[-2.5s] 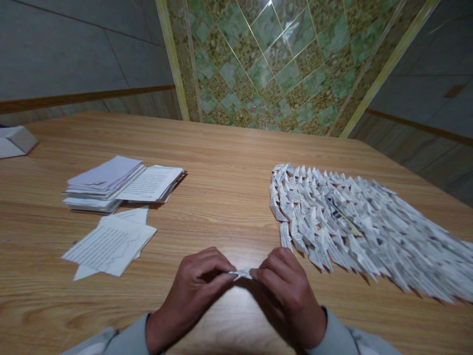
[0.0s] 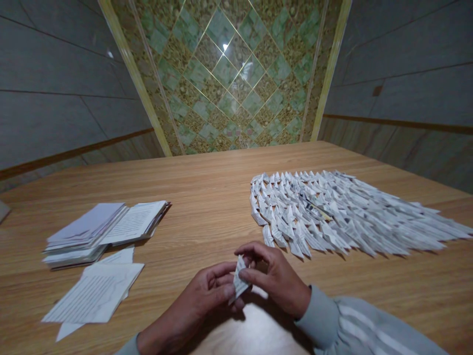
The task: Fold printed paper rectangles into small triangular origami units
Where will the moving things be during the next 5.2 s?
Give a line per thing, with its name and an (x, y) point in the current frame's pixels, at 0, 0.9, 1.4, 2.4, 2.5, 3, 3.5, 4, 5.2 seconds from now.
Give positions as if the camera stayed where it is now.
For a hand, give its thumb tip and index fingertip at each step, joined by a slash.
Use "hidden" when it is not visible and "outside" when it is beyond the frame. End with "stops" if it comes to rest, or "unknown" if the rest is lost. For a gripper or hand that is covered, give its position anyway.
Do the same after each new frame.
folded printed paper boat: (240, 277) (238, 276) (238, 276) (230, 274) (230, 278) (235, 278) (238, 282) (238, 278) (235, 278)
left hand: (240, 285)/(250, 273) (236, 281)/(241, 266) (242, 288)/(243, 264) (236, 275)/(232, 256) (237, 279)/(234, 259) (239, 280)/(239, 289) (240, 280)/(239, 289) (238, 282)/(236, 297) (236, 276)/(237, 287)
right hand: (240, 275)/(235, 260) (238, 275)/(231, 266) (236, 278)/(224, 257) (242, 274)/(235, 267) (238, 276)/(234, 273) (238, 273)/(239, 281) stops

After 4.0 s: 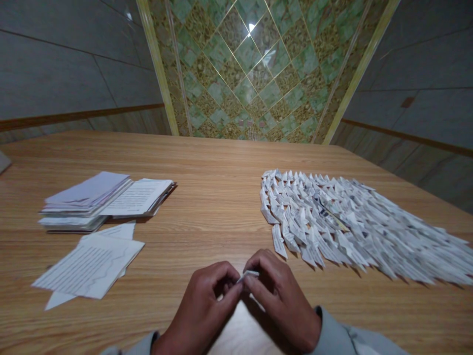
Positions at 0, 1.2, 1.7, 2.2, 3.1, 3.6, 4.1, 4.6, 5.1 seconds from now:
folded printed paper boat: (247, 277) (244, 278) (249, 282) (245, 279) (243, 283) (241, 291) (239, 263) (237, 269) (240, 265)
left hand: (245, 282)/(241, 296) (245, 275)/(244, 286) (247, 276)/(243, 285) (241, 270)/(239, 278) (244, 276)/(244, 292) (243, 277)/(242, 295) (222, 252)/(222, 261) (222, 256)/(219, 264) (236, 263)/(227, 263)
right hand: (248, 273)/(249, 284) (248, 267)/(251, 284) (252, 266)/(255, 279) (250, 268)/(254, 285) (244, 276)/(245, 283) (243, 276)/(247, 288) (261, 256)/(261, 266) (259, 293)/(238, 287) (251, 273)/(255, 286)

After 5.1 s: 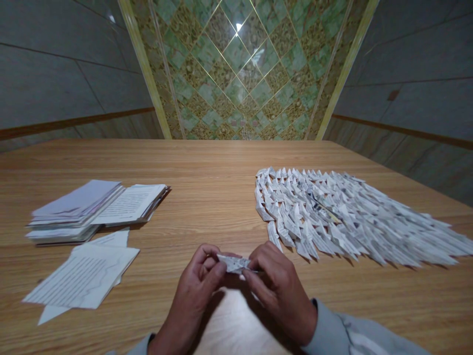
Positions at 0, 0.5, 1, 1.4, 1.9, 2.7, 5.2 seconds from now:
folded printed paper boat: (235, 263) (237, 270) (241, 269) (241, 265) (244, 266) (261, 272) outside
left hand: (230, 262)/(223, 263) (232, 271)/(222, 267) (236, 270)/(232, 277) (230, 262)/(227, 272) (230, 260)/(228, 268) (230, 262)/(224, 258) (235, 261)/(236, 260)
right hand: (246, 270)/(251, 282) (241, 276)/(244, 274) (237, 277)/(248, 290) (239, 267)/(246, 285) (243, 266)/(242, 290) (254, 255)/(253, 263) outside

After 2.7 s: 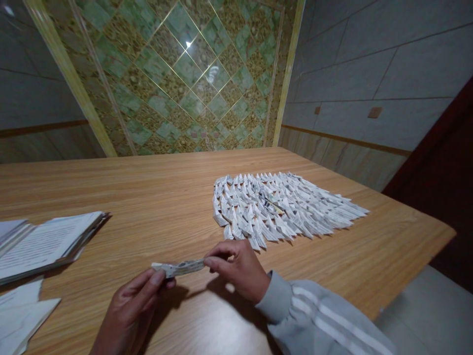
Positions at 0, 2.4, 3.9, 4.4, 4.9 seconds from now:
folded printed paper boat: (178, 267) (340, 210) stops
printed paper rectangle: (46, 245) (46, 245) hidden (71, 234) (189, 270)
left hand: (173, 274)/(173, 273) (186, 274)/(189, 273) unknown
right hand: (202, 261)/(202, 269) (380, 200)/(373, 201) (199, 284)/(190, 300) (199, 286)/(184, 280) (206, 282)/(201, 293)

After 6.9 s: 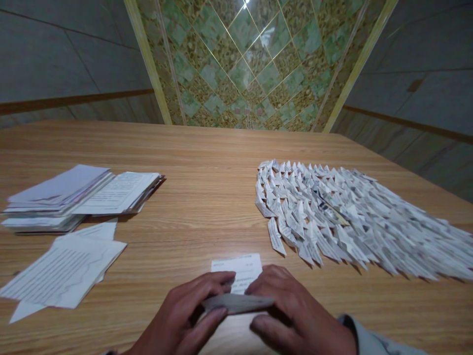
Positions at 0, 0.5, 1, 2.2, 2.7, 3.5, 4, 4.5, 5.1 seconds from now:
printed paper rectangle: (237, 283) (236, 285) (237, 277) (237, 275) (237, 275) (239, 278) (238, 275) (241, 272) (237, 271)
left hand: (223, 308)/(227, 299) (222, 293)/(229, 266) (224, 313)/(238, 295) (227, 345)/(250, 294) (223, 350)/(251, 296) outside/(254, 298) (209, 317)/(225, 297) (228, 294)/(235, 293) (219, 286)/(223, 295)
right hand: (254, 325)/(246, 314) (257, 282)/(250, 251) (251, 279)/(246, 279) (256, 281)/(246, 274) (256, 281)/(247, 276) (253, 304)/(253, 308) (251, 305)/(258, 314) (244, 296)/(252, 299) (242, 283)/(251, 298)

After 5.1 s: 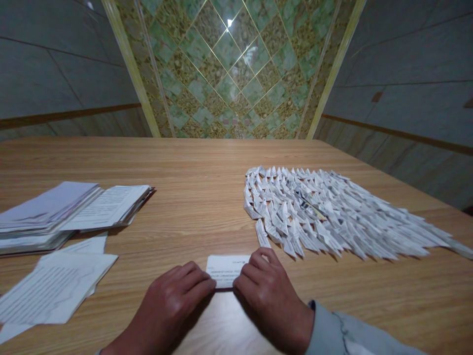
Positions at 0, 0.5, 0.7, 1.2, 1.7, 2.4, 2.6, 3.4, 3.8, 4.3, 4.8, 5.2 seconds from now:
printed paper rectangle: (227, 270) (223, 273) (230, 286) (231, 286) (230, 281) stops
left hand: (210, 285)/(215, 294) (196, 276)/(203, 274) (200, 279)/(210, 275) (221, 316)/(223, 310) (216, 296)/(213, 305) (221, 298)/(224, 304) (220, 296)/(222, 303) (215, 296)/(221, 295) (215, 298)/(214, 301) (215, 297)/(211, 307) (224, 294)/(230, 298) (225, 296)/(228, 300)
right hand: (232, 280)/(241, 294) (239, 285)/(232, 284) (240, 285)/(234, 287) (231, 299)/(236, 306) (242, 284)/(240, 285) (243, 282)/(234, 263) (241, 280)/(237, 279) (240, 280)/(235, 280) (240, 279)/(236, 281) (239, 277)/(236, 279) (238, 279)/(235, 278) (232, 286)/(237, 291)

